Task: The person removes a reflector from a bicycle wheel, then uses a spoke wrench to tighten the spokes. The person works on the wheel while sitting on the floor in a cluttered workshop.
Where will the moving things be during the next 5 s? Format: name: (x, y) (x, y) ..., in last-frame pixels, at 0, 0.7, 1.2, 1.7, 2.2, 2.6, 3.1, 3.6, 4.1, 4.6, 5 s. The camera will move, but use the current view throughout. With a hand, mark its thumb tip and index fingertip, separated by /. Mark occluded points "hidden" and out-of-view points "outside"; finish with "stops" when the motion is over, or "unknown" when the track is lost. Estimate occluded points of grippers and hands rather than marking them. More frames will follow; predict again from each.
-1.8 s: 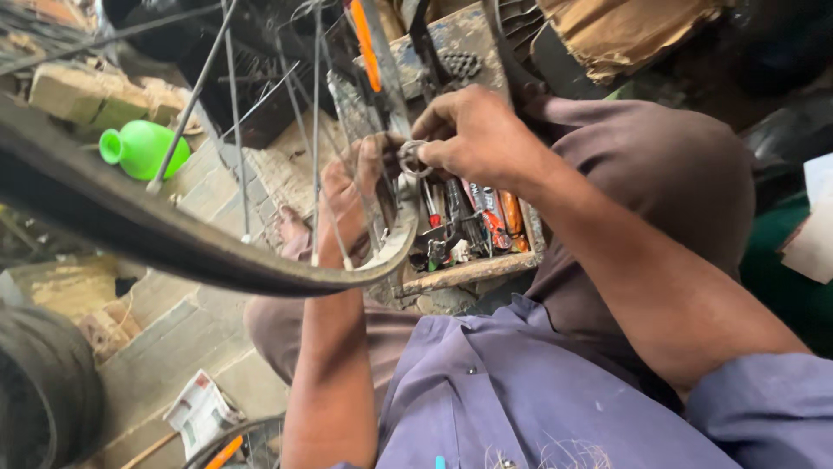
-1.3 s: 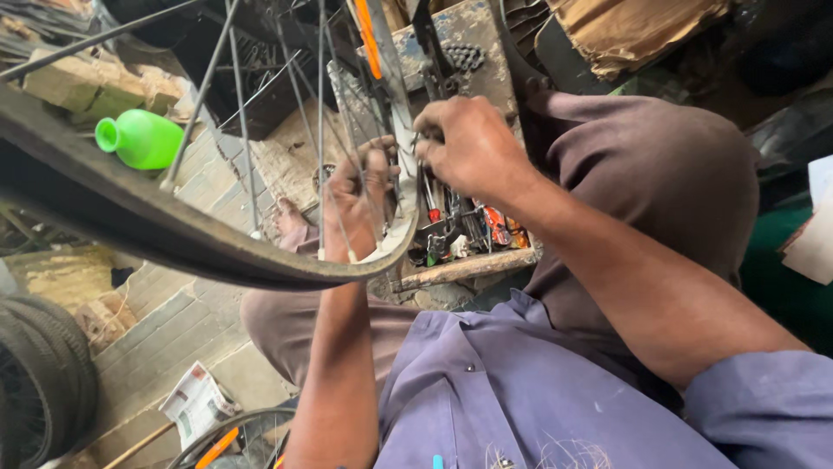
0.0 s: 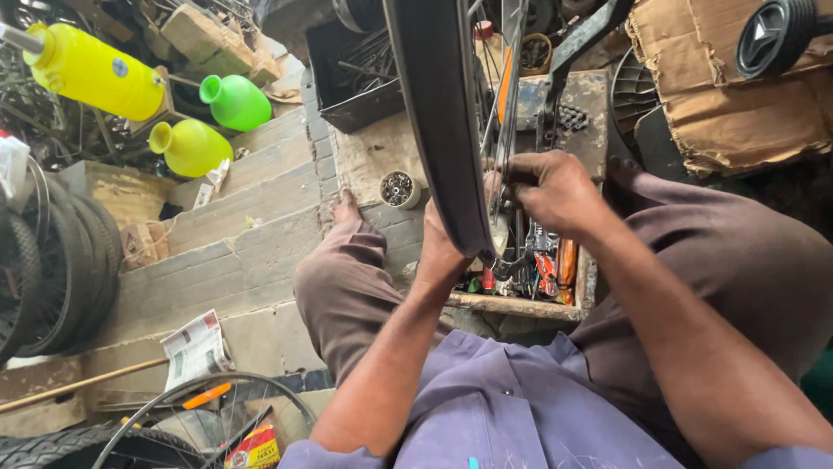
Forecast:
bicycle wheel with orange reflector: (449, 117) (367, 113) (376, 117) (381, 117) (366, 119) (374, 123) stops
round metal spoke wrench: (505, 190) (523, 172) (515, 188) (507, 189) (500, 190) (494, 192) (498, 195) (488, 203) (496, 188) (492, 203) (496, 191)
left hand: (490, 204)/(493, 190) (471, 162)/(492, 156) (456, 156)/(457, 147) (476, 151)/(487, 142) (475, 197)/(471, 177) (481, 197)/(473, 175) (484, 200)/(484, 187) (479, 194)/(486, 197) (506, 193)/(483, 184) (496, 216)/(501, 194) (487, 180)/(472, 165)
right hand: (511, 193)/(495, 180) (535, 165)/(532, 149) (496, 147)/(490, 145) (513, 151)/(513, 150) (505, 196)/(500, 174) (497, 191)/(485, 180) (500, 208)/(503, 185) (500, 204)/(498, 187) (512, 214)/(500, 195) (498, 215)/(493, 197) (506, 198)/(506, 187)

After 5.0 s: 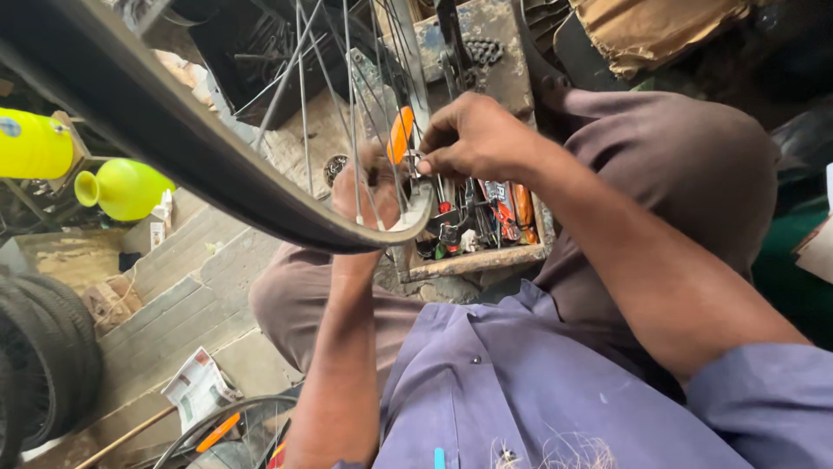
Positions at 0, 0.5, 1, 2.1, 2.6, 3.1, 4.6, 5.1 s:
bicycle wheel with orange reflector: (260, 124) (258, 128) (259, 127) (306, 102) (326, 110) (305, 122) (259, 128) (255, 138)
round metal spoke wrench: (415, 163) (438, 153) (409, 171) (416, 180) (422, 187) (415, 171) (412, 172) (426, 136)
left hand: (396, 155)/(380, 142) (371, 165)/(370, 141) (395, 162)/(402, 152) (415, 165)/(414, 163) (420, 177)/(401, 172) (396, 161)/(401, 156) (381, 162)/(366, 159) (376, 126)/(399, 114)
right hand: (426, 167)/(425, 155) (429, 158)/(418, 146) (419, 169)/(410, 164) (422, 190)/(415, 184) (434, 192)/(419, 183) (412, 170)/(420, 149) (417, 173)/(407, 154) (433, 137)/(429, 115)

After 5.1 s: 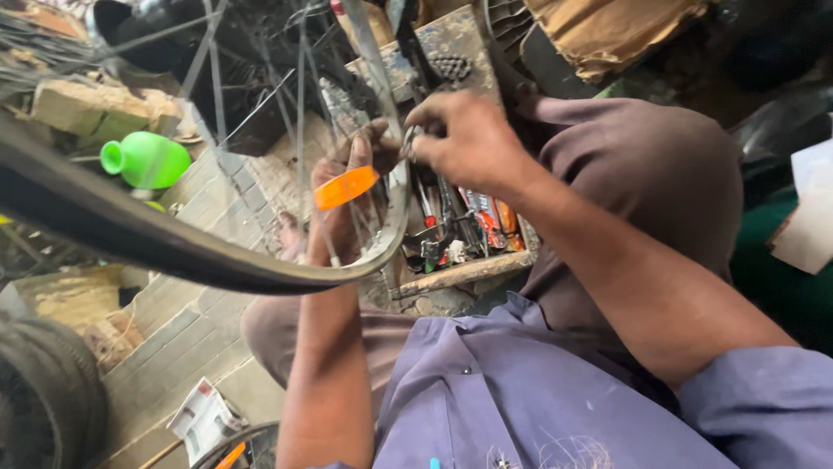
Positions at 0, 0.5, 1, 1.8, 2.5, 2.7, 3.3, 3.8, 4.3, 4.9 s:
bicycle wheel with orange reflector: (241, 150) (242, 144) (250, 140) (242, 158) (248, 155) (251, 154) (257, 151) (259, 145) (252, 152) (253, 150)
round metal spoke wrench: (411, 141) (409, 166) (396, 167) (412, 166) (385, 204) (388, 200) (395, 189) (411, 179) (431, 110) (402, 171)
left hand: (361, 133)/(384, 120) (360, 140)/(385, 130) (387, 183)/(388, 174) (357, 171)/(376, 171) (380, 212)/(387, 189) (389, 212)/(376, 202) (356, 183)/(344, 167) (359, 177)/(337, 168) (357, 175)/(341, 160) (372, 169)/(370, 155)
right hand: (417, 141)/(413, 121) (416, 172)/(411, 154) (404, 174)/(397, 155) (416, 173)/(408, 158) (392, 129)/(399, 134) (376, 142)/(379, 121) (374, 159)/(383, 120) (425, 169)/(419, 167) (430, 121)/(413, 107) (413, 164)/(402, 143)

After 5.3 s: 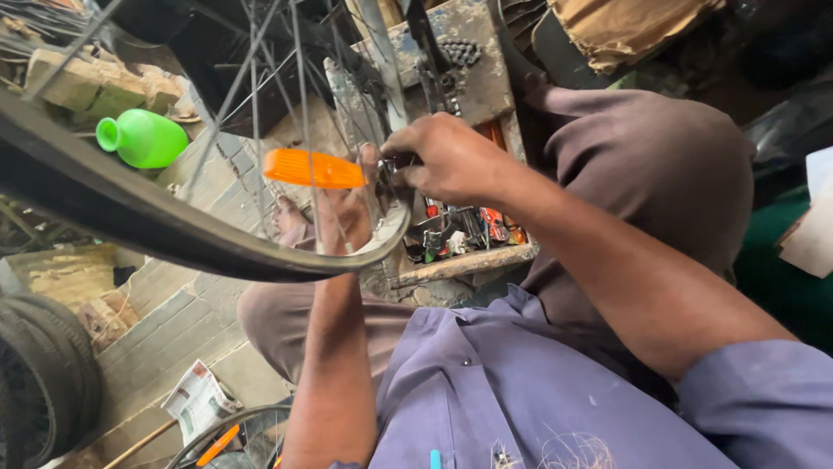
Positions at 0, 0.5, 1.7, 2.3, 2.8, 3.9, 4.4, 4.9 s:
round metal spoke wrench: (393, 169) (362, 158) (390, 165) (391, 147) (391, 164) (399, 149) (387, 176) (393, 167)
left hand: (374, 155)/(371, 162) (343, 170)/(333, 166) (378, 176)/(370, 174) (342, 162)/(372, 156) (353, 156)/(378, 198) (352, 147)/(381, 141) (367, 162)/(388, 170) (372, 156)/(365, 157)
right hand: (403, 179)/(389, 154) (379, 158)/(368, 136) (396, 175)/(387, 157) (397, 149)/(389, 131) (398, 176)/(395, 150) (407, 145)/(402, 130) (391, 175)/(381, 160) (390, 167)/(375, 148)

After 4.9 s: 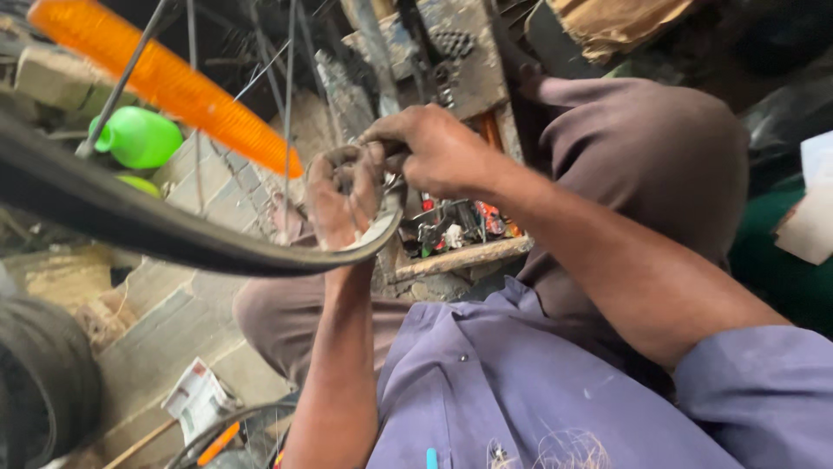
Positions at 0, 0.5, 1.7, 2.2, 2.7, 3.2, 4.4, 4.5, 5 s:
round metal spoke wrench: (388, 162) (385, 151) (386, 156) (383, 124) (381, 148) (379, 148) (388, 164) (385, 168) (399, 117)
left hand: (366, 151)/(359, 152) (362, 147)/(383, 141) (358, 137)/(375, 152) (358, 136)/(361, 139) (348, 136)/(380, 147) (346, 139)/(377, 157) (348, 145)/(350, 156) (342, 146)/(348, 149) (348, 136)/(378, 133)
right hand: (384, 161)/(369, 143) (398, 157)/(388, 133) (396, 167)/(377, 145) (397, 132)/(387, 118) (388, 154)/(380, 130) (390, 155)/(381, 131) (398, 157)/(379, 142) (394, 152)/(377, 136) (405, 119)/(402, 94)

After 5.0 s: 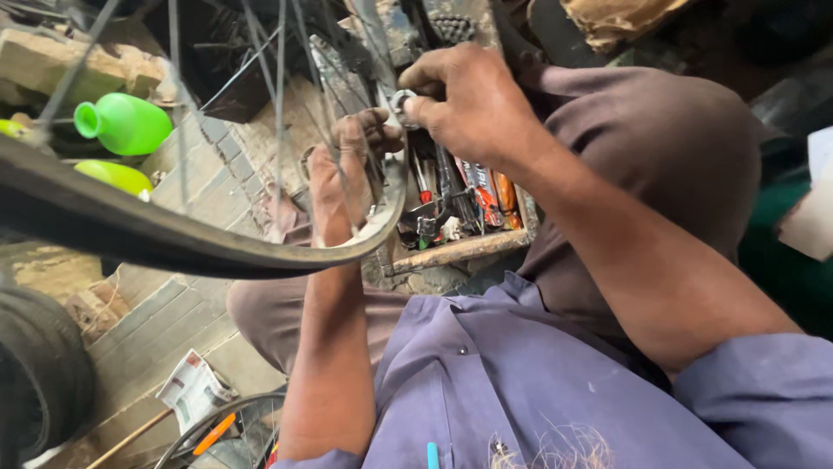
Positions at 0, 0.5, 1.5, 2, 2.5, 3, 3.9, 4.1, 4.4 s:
bicycle wheel with orange reflector: (234, 143) (234, 132) (230, 126) (231, 125) (235, 125) (229, 131) (234, 135) (234, 136) (232, 147)
round metal spoke wrench: (404, 108) (403, 140) (410, 149) (417, 141) (424, 133) (419, 140) (411, 155) (410, 162) (410, 171)
left hand: (351, 128)/(382, 125) (351, 128)/(351, 105) (356, 129)/(350, 96) (326, 125)/(340, 106) (342, 122)/(360, 106) (346, 124)/(361, 111) (348, 124)/(367, 114) (323, 123)/(351, 111) (337, 133)/(356, 99)
right hand: (411, 110)/(407, 84) (377, 112)/(375, 101) (365, 119)/(372, 122) (371, 120)/(390, 81) (373, 96)/(386, 97) (359, 148)/(371, 133) (363, 115)/(369, 129) (367, 103)/(390, 75) (355, 137)/(361, 138)

